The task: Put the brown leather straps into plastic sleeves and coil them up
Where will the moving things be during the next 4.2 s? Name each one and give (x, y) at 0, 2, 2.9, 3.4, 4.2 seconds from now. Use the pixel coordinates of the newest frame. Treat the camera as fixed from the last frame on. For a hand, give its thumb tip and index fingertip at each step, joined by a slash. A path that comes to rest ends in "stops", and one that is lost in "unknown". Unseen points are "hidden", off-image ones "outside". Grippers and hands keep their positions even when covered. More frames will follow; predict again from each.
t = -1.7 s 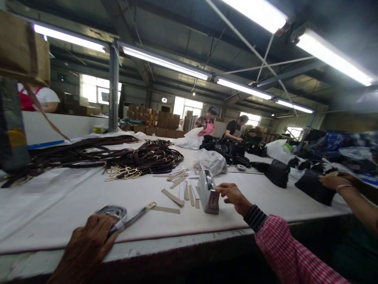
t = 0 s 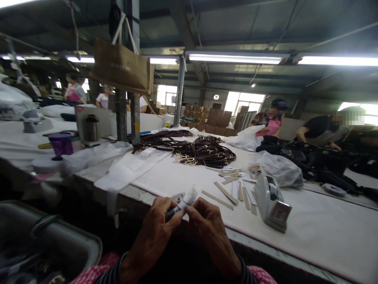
brown leather strap with gold clasps: hidden hidden (200, 159) (191, 185) (188, 196)
left hand: (183, 208)/(180, 214) (150, 208)/(150, 195) (164, 185)/(168, 183) (167, 221)/(170, 203) (146, 184)/(147, 181)
right hand: (187, 205)/(192, 218) (196, 173)/(195, 168) (190, 168)/(188, 167) unknown

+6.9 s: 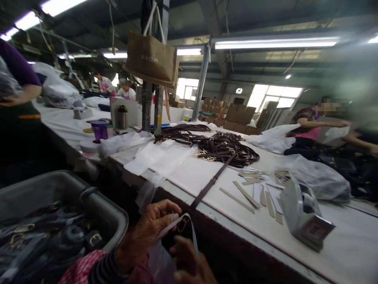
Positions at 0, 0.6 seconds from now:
left hand: (181, 215)/(180, 215) (174, 237)/(172, 248)
right hand: (178, 263)/(176, 236) (190, 221)/(185, 232)

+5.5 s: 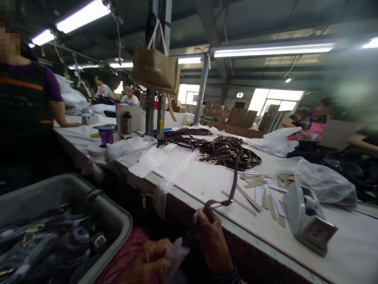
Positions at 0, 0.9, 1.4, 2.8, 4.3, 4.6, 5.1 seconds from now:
brown leather strap with gold clasps: (228, 202) (201, 171) (201, 169) (193, 204) (205, 184) (194, 191) (193, 191)
translucent plastic sleeve: (176, 256) (165, 226) (166, 226) (144, 249) (168, 229) (165, 232) (165, 237)
left hand: (175, 262)/(176, 269) (170, 231)/(165, 237) (168, 232)/(160, 241) (154, 227)/(153, 245) (187, 230)/(183, 220) (188, 224)/(191, 211) (190, 234)/(193, 218)
right hand: (198, 211)/(198, 216) (189, 180)/(199, 191) (188, 176)/(196, 187) (179, 212)/(173, 214) (184, 193)/(186, 200) (179, 205)/(178, 202) (180, 208)/(178, 206)

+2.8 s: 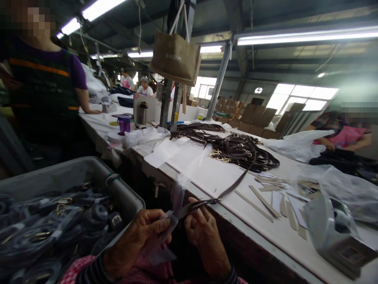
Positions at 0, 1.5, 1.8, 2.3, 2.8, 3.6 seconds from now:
brown leather strap with gold clasps: (210, 202) (224, 183) (213, 189) (213, 189) (219, 192) (229, 187)
translucent plastic sleeve: (162, 238) (183, 222) (182, 225) (182, 230) (183, 232) (199, 209)
left hand: (171, 219)/(169, 235) (203, 226)/(198, 215) (205, 221)/(208, 209) (208, 232)/(211, 216) (206, 238)/(200, 223) (213, 222)/(210, 202)
right hand: (195, 208)/(188, 208) (204, 190)/(205, 197) (198, 202)/(195, 197) (200, 205)/(196, 202) (214, 192)/(211, 197) (211, 191)/(206, 203)

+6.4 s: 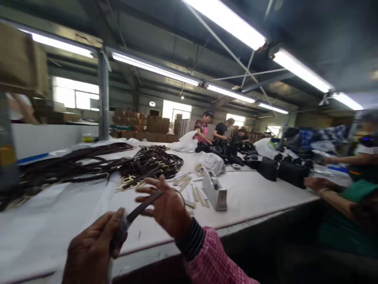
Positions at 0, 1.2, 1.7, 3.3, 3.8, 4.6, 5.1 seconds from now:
brown leather strap with gold clasps: (139, 210) (108, 154) (100, 169) hidden hidden (157, 256) (169, 279)
translucent plastic sleeve: (119, 235) (89, 196) (88, 207) hidden hidden (157, 263) (169, 279)
left hand: (121, 215)/(119, 237) (105, 126)/(103, 145) (113, 102)/(114, 123) unknown
right hand: (159, 177)/(142, 181) (161, 97)/(153, 104) (126, 86)/(120, 100) unknown

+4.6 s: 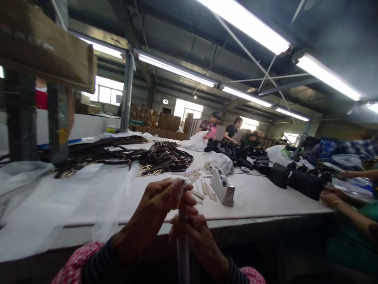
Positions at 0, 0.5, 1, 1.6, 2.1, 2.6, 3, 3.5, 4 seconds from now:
brown leather strap with gold clasps: (182, 217) (187, 239) (167, 211) (170, 183) (163, 226) (168, 204) (160, 184) (169, 203) (173, 175)
translucent plastic sleeve: (182, 221) (187, 239) (166, 219) (170, 183) (165, 229) (168, 205) (160, 184) (169, 203) (173, 179)
left hand: (184, 180)/(192, 190) (175, 238)/(170, 257) (171, 193)/(171, 208) (166, 152)/(172, 154) (168, 228)/(161, 238) (168, 184)/(172, 199) (168, 179)/(168, 184) (171, 185)/(171, 207) (167, 156)/(176, 163)
right hand: (179, 215)/(171, 226) (187, 249)/(186, 231) (173, 203)/(165, 195) (172, 211)/(167, 207) (178, 231)/(182, 248) (167, 210)/(167, 198) (171, 221)/(167, 238) (182, 196)/(177, 188) (168, 196)/(167, 196)

